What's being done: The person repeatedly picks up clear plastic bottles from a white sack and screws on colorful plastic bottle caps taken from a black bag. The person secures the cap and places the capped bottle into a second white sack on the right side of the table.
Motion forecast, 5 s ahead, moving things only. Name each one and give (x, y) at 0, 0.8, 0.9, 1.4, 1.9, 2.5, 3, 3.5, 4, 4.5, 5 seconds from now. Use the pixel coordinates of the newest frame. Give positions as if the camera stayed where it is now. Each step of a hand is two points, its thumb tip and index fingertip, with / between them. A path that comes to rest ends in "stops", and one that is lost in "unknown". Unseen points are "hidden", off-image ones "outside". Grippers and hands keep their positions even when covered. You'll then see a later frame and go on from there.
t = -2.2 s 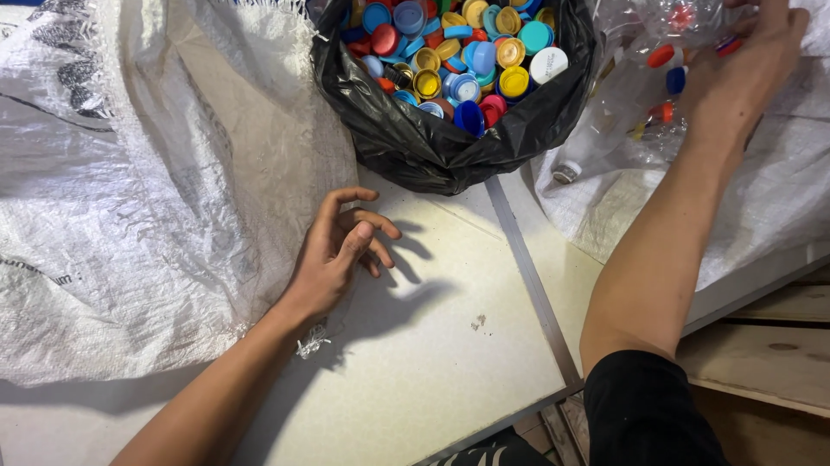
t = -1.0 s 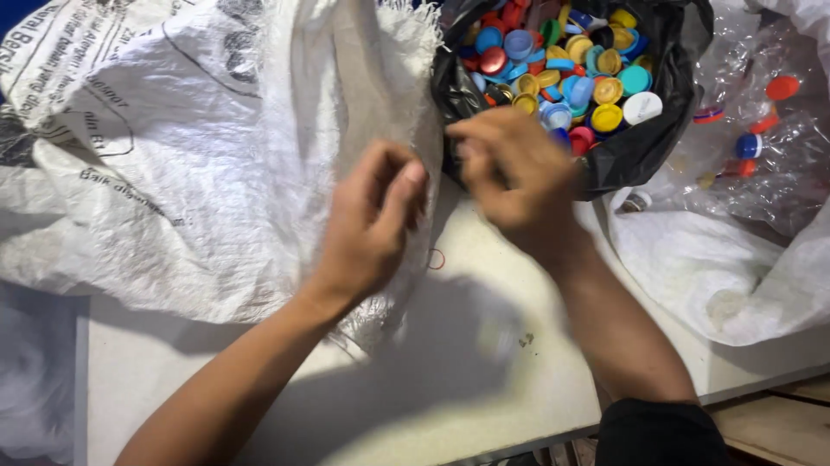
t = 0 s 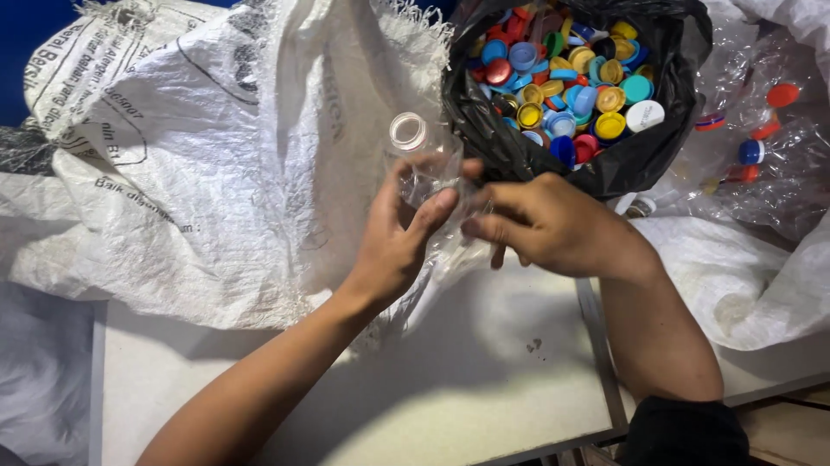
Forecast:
clear plastic bottle with red neck ring: (432, 188) (470, 254) stops
left hand: (448, 199)/(441, 155) (488, 262)/(475, 227) stops
right hand: (477, 221)/(472, 210) (559, 103)/(553, 81) (563, 96)/(556, 74) (519, 85)/(527, 58) (513, 97)/(522, 64) (518, 119)/(525, 78) (511, 96)/(528, 89) (531, 93)/(533, 47) (524, 109)/(522, 75) (522, 106)/(520, 66) (551, 61)/(579, 51)

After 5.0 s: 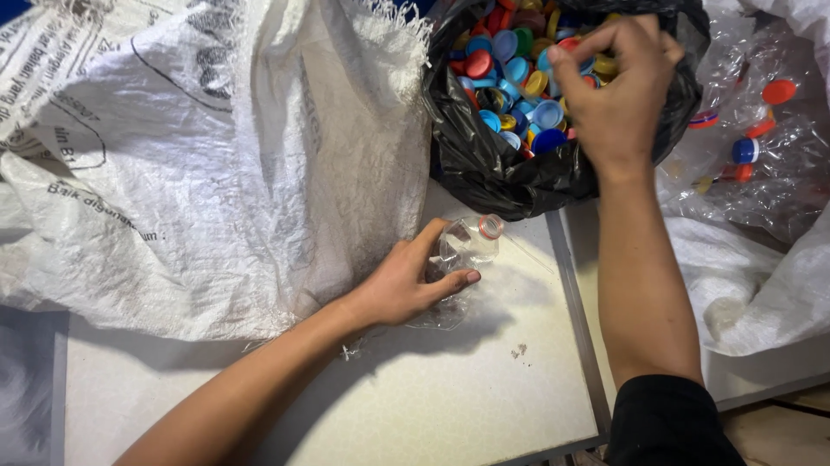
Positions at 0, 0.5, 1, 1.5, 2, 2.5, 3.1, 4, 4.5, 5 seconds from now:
clear plastic bottle with red neck ring: (458, 268) (449, 264) (448, 264) (448, 276) (443, 277) (440, 275) (436, 273) (780, 182) hidden hidden
red bottle cap: (569, 49) (475, 201) (478, 216) (488, 232) (485, 234) (480, 222) (611, 193) (769, 158) hidden hidden
left hand: (473, 278)/(458, 234) (469, 272)/(458, 233) (470, 272)/(458, 233) (466, 272)/(461, 247) (456, 264)/(458, 250) (458, 262)/(458, 250) (448, 244)/(450, 235) (447, 236)/(462, 225) stops
right hand: (541, 59)/(571, 49) (484, 204)/(472, 183) (495, 230)/(487, 212) (499, 248)/(479, 224) (496, 249)/(474, 229) (467, 239)/(475, 219) (440, 186)/(453, 182) (747, 168)/(773, 145) (759, 152)/(776, 127) (812, 149)/(801, 135)

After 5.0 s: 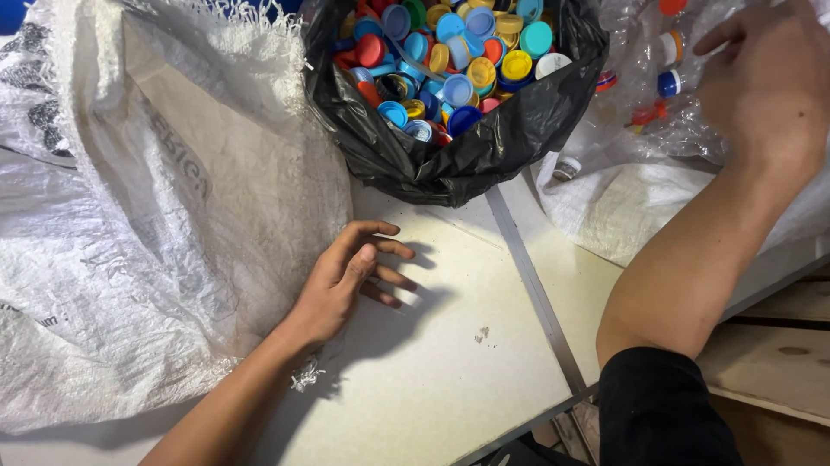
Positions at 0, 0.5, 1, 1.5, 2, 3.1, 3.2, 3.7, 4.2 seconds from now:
white woven sack with black print: (149, 227) (149, 227) (149, 227) (149, 227) (162, 252) (143, 241) (141, 238) (127, 247) (109, 255)
left hand: (370, 242)/(394, 230) (377, 245)/(396, 235) (380, 252)/(397, 245) (375, 318)/(347, 301) (94, 267)/outside (80, 250)/(36, 226) (103, 249)/(60, 225) (158, 267)/(127, 255) (231, 248)/(199, 264)
right hand: (724, 73)/(711, 60) (687, 48)/(719, 4) (696, 36)/(715, 18) (321, 228)/(295, 204) (239, 279)/(245, 210) (231, 227)/(185, 185) (261, 254)/(216, 196) (190, 189)/(167, 183) (271, 207)/(241, 183)

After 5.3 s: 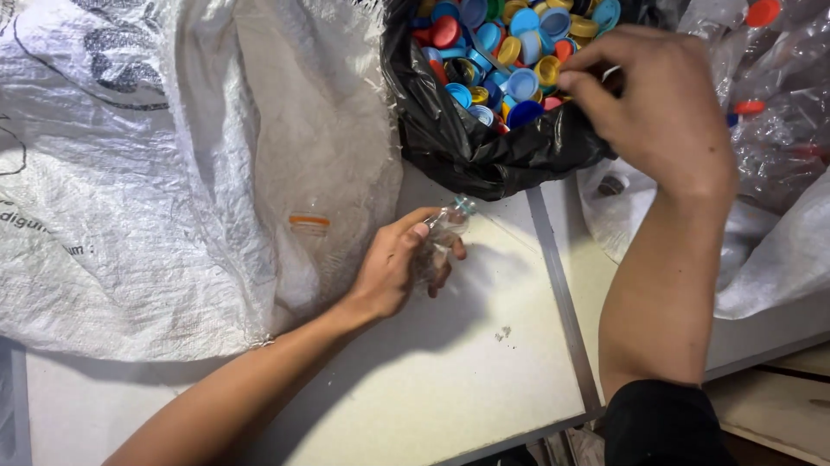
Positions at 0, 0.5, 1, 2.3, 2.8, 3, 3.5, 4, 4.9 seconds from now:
left hand: (420, 221)/(459, 218) (453, 261)/(454, 217) (458, 247)/(471, 222) stops
right hand: (561, 81)/(573, 63) (534, 100)/(534, 72) (608, 38)/(619, 32) (572, 59)/(575, 6) (607, 68)/(622, 18) (601, 84)/(616, 24) (562, 63)/(565, 33) (583, 55)/(577, 41) (562, 70)/(592, 45)

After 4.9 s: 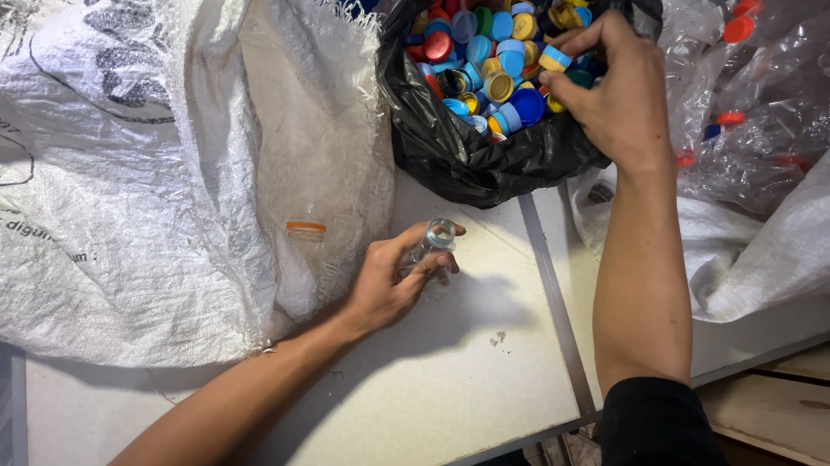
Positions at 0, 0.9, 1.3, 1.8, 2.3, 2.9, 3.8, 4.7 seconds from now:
light blue bottle cap: (556, 57) (635, 21) hidden hidden hidden hidden hidden hidden
right hand: (545, 83)/(571, 59) (606, 31)/(629, 8) (583, 89)/(586, 54) (617, 49)/(613, 22) (585, 59)/(597, 35) (585, 66)/(595, 30) (601, 41)/(595, 12) (508, 111)/(511, 49)

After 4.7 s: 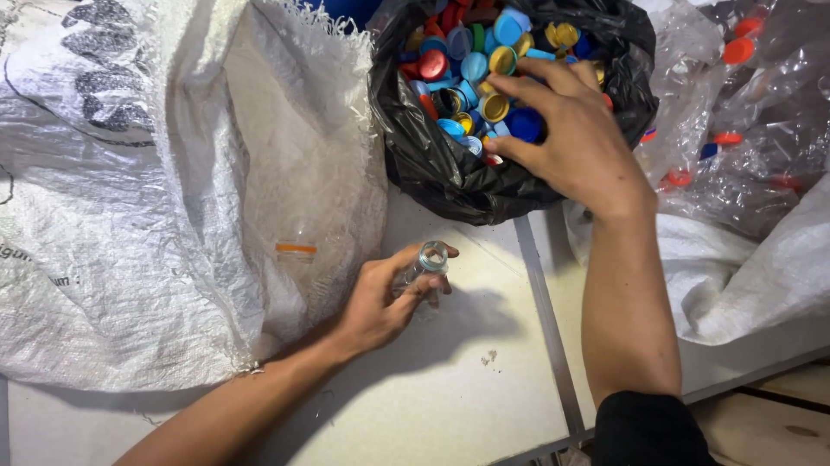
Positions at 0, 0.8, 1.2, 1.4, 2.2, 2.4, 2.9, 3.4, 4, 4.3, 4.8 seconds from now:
small clear bottle with blue neck ring: (423, 274) (423, 275) (423, 275) (423, 274) (423, 277) (422, 277) (423, 277) (424, 276) (421, 277) (431, 292) (428, 283)
left hand: (441, 279)/(454, 255) (442, 280)/(455, 255) (444, 280)/(456, 255) (444, 280)/(457, 255) (444, 281)/(458, 256) (442, 282)/(456, 259) (443, 282)/(457, 259) (441, 280)/(456, 256) (440, 280)/(454, 258) (455, 306)/(460, 270) (450, 297)/(454, 265)
right hand: (499, 139)/(502, 78) (504, 110)/(494, 85) (474, 125)/(473, 103) (510, 100)/(513, 71) (504, 98)/(517, 53) (518, 115)/(524, 100) (502, 134)/(496, 99) (492, 193)/(481, 168) (521, 147)/(541, 79) (501, 154)/(504, 142) (485, 165)/(495, 135)

